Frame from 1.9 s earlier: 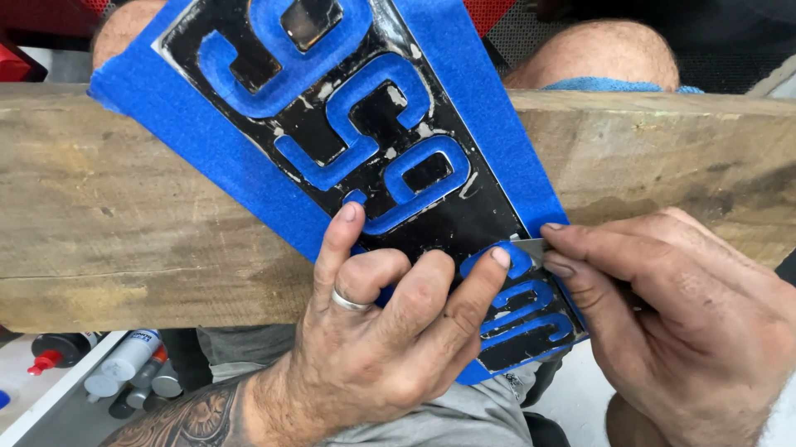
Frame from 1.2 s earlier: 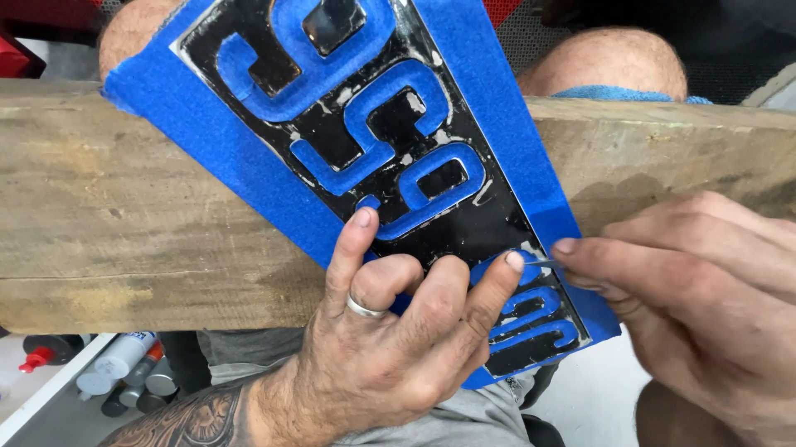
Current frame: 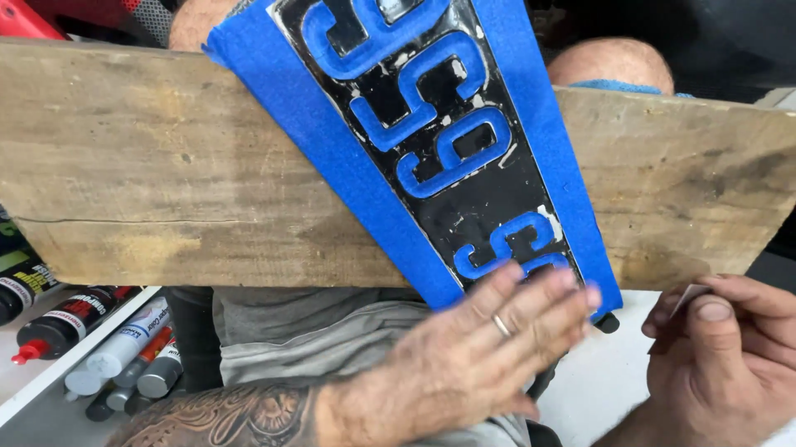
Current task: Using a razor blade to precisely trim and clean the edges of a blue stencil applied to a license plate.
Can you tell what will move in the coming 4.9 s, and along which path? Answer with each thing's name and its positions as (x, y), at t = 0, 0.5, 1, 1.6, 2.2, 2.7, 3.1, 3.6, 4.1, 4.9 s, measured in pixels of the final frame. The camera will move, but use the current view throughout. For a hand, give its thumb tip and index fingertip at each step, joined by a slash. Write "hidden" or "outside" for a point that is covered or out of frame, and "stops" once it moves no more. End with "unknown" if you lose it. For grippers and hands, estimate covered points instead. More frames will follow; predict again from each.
black license plate with blue masking tape: (448, 151) (448, 151) (455, 163) (448, 150) (442, 147) (433, 153) (440, 167) (448, 192) (440, 193) (440, 193)
steel razor blade: (682, 304) (683, 312) (634, 330) (640, 343) (637, 359) (639, 357) (627, 339) (554, 290) (542, 277) (549, 268)
left hand: (555, 402)/(582, 311) (493, 410)/(485, 415) (470, 341)/(471, 339) (465, 345)/(476, 343) (474, 342)/(478, 346) (479, 339)/(480, 345) (493, 336)/(492, 339) (544, 316)/(537, 263) (523, 269)/(537, 258) (522, 259)/(534, 247)
right hand: (713, 300)/(721, 288) (689, 323)/(714, 287) (639, 342)/(664, 321) (634, 354)/(633, 332) (636, 362)/(635, 347) (634, 360)/(633, 346) (625, 350)/(638, 338) (568, 304)/(578, 293) (563, 292)/(565, 278) (575, 287)/(558, 259)

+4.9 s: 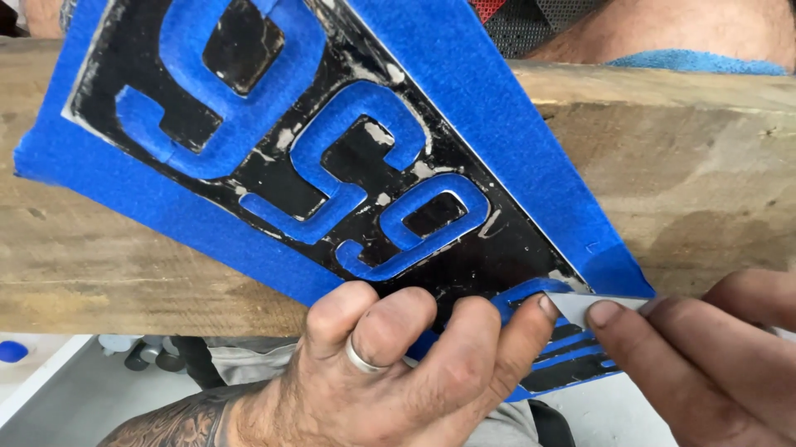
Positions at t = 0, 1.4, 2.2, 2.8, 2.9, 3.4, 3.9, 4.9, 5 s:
steel razor blade: (585, 308) (586, 320) (584, 315) (587, 318) (588, 318) (588, 317) (593, 327) (571, 359) (568, 360)
left hand: (533, 316)/(551, 301) (547, 338)/(559, 301) (549, 333)/(558, 306) (556, 343)/(561, 307) (556, 340)/(563, 306) (564, 352)/(565, 305) (571, 368)/(566, 307) (522, 360)/(561, 309) (518, 358)/(559, 308)
right hand: (627, 339)/(600, 295) (609, 329)/(606, 315) (602, 329)/(602, 315) (612, 326)/(609, 314) (609, 329)/(609, 313) (604, 335)/(612, 319) (593, 341)/(606, 328) (566, 352)/(601, 327) (564, 351)/(600, 326)

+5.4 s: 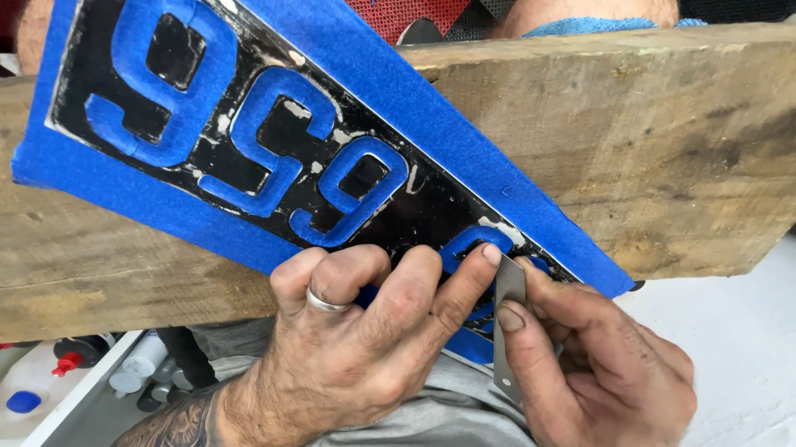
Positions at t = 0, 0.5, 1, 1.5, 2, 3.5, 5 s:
left hand: (449, 291)/(488, 248) (444, 301)/(473, 258) (459, 288)/(488, 251) (455, 301)/(483, 253) (454, 291)/(486, 247) (439, 285)/(477, 246) (440, 282)/(479, 240)

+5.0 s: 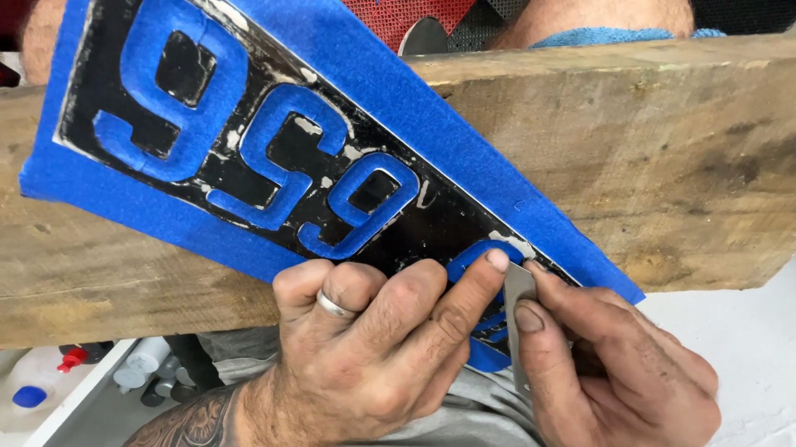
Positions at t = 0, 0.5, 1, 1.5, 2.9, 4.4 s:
black license plate with blue masking tape: (353, 202) (350, 200) (355, 202) (353, 202) (359, 206) (380, 206)
steel razor blade: (519, 308) (516, 306) (521, 305) (518, 308) (507, 443) (533, 325)
left hand: (454, 294)/(494, 251) (455, 297)/(496, 252) (453, 306)/(485, 258) (456, 303)/(496, 254) outside/(373, 445) (468, 335)/(459, 335)
right hand: (523, 297)/(545, 270) (521, 296)/(544, 271) (524, 299)/(546, 274) (523, 295)/(546, 270) (513, 438)/(521, 427) (535, 324)/(562, 312)

